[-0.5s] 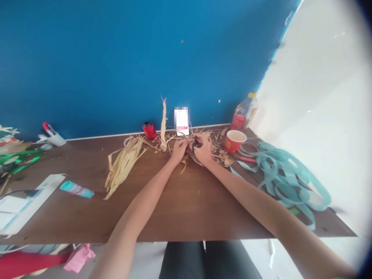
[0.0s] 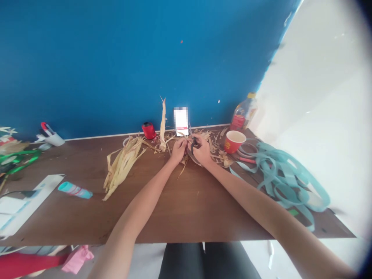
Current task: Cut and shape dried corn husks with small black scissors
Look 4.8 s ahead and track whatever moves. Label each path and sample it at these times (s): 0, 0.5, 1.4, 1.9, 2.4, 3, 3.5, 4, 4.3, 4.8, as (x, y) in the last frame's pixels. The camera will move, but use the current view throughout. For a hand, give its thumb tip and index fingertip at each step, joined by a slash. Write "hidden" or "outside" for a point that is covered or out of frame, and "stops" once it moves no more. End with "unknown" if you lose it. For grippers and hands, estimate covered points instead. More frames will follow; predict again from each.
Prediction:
left hand: (188, 140)/(190, 145) (190, 141)/(192, 139) (185, 139)/(183, 140) (189, 141)/(189, 138) (188, 143)/(191, 143) stops

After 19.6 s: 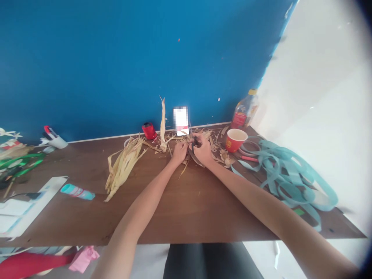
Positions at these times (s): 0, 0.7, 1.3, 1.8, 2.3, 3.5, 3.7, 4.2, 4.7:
left hand: (187, 142)/(187, 149) (186, 144)/(185, 150) (186, 143)/(189, 147) (186, 140)/(192, 141) (188, 144)/(193, 146) stops

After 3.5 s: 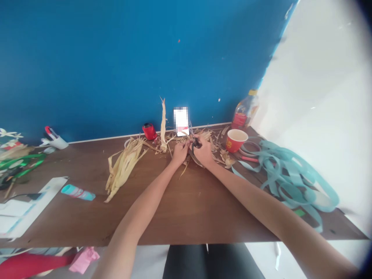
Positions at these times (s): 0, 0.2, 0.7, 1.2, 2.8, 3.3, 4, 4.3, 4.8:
small black scissors: (196, 143) (196, 143) (196, 141) (195, 139) hidden (196, 136) (198, 141) (190, 147) (193, 145)
dried corn husk leaf: (193, 153) (193, 153) (193, 153) (194, 152) (187, 145) (189, 144) (189, 137) (178, 138) (181, 137)
left hand: (189, 141)/(193, 147) (188, 142)/(192, 147) (189, 143)/(190, 149) (189, 143)/(191, 147) (184, 139)/(183, 139) (187, 140)/(185, 138) (184, 139)/(185, 142) (176, 139)/(178, 142) (178, 137)/(180, 139)

